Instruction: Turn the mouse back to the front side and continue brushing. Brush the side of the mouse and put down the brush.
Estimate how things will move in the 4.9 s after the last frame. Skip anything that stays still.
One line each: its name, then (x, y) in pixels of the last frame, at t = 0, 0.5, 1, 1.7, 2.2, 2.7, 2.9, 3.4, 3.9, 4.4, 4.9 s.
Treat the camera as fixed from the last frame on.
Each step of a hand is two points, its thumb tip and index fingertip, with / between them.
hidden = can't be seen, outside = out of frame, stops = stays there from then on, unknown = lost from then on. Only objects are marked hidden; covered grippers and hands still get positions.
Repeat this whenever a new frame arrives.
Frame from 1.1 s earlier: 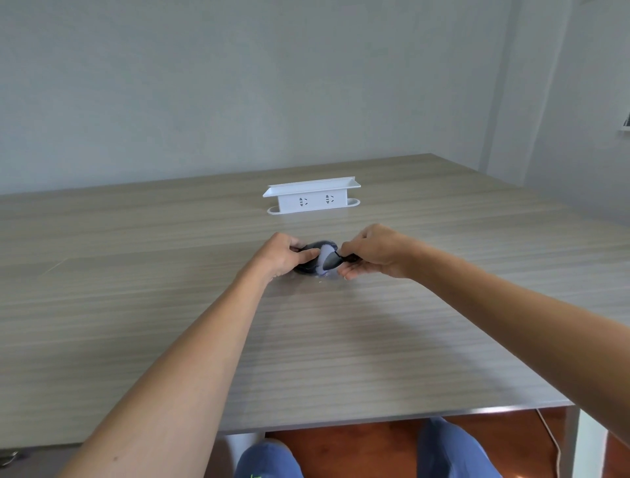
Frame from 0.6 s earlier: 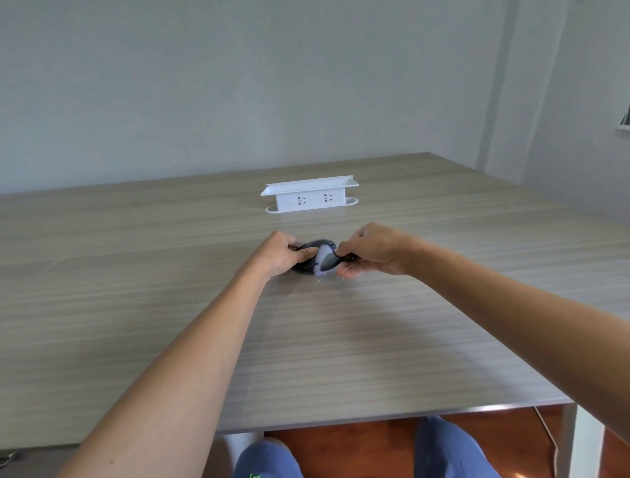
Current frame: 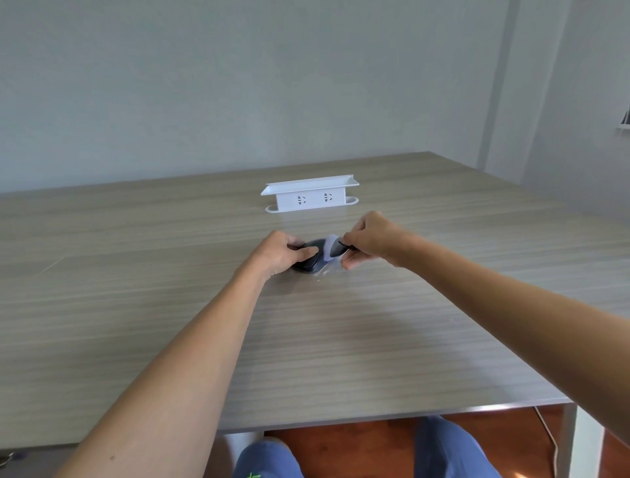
small black brush with pale bristles: (340, 246) (333, 251) (328, 260) (341, 249) (348, 248) (348, 246) (343, 242) (343, 237) (327, 238) (332, 239) (323, 241)
left hand: (317, 251)/(313, 252) (315, 249)/(313, 252) (316, 248)/(312, 254) (314, 249)/(313, 249) (313, 250)/(312, 249) (311, 250)/(310, 249) (311, 249)/(311, 247) (314, 249)/(307, 253) (304, 246)/(295, 257) (285, 272)/(304, 236) (297, 274)/(304, 241)
right hand: (346, 244)/(340, 256) (339, 249)/(336, 260) (333, 257)/(331, 266) (347, 245)/(345, 252) (354, 248)/(352, 251) (357, 240)/(354, 251) (354, 236)/(346, 246) (350, 231)/(345, 240) (334, 231)/(334, 243) (342, 234)/(338, 246) (330, 232)/(330, 244)

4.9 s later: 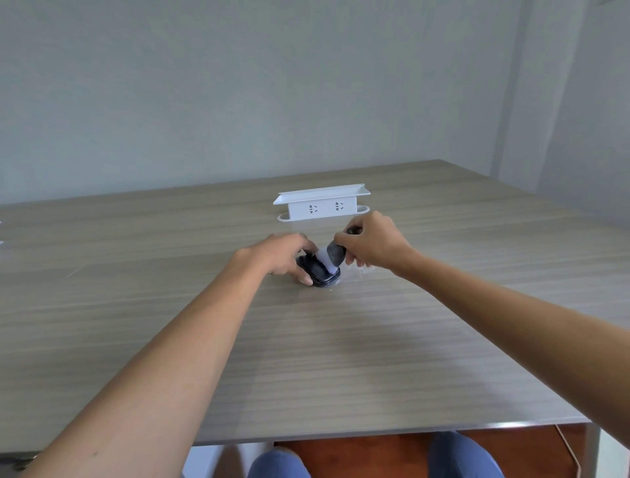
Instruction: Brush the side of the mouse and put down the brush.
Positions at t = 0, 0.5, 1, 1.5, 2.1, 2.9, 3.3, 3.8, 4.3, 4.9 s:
small black brush with pale bristles: (337, 251) (344, 260) (338, 266) (328, 272) (341, 262) (349, 254) (347, 254) (343, 260) (340, 263) (361, 234)
left hand: (310, 283)/(317, 251) (312, 282)/(316, 255) (309, 282)/(314, 258) (314, 284)/(320, 270) (312, 281)/(314, 259) (312, 280)/(313, 262) (312, 280)/(313, 264) (312, 281)/(314, 256) (311, 280)/(313, 254) (311, 276)/(295, 267)
right hand: (344, 242)/(344, 255) (347, 252)/(351, 260) (338, 260)/(342, 263) (334, 274)/(343, 276) (346, 262)/(351, 264) (359, 246)/(352, 261) (358, 243)/(355, 255) (347, 249)/(351, 261) (348, 252)/(348, 263) (366, 227)/(374, 227)

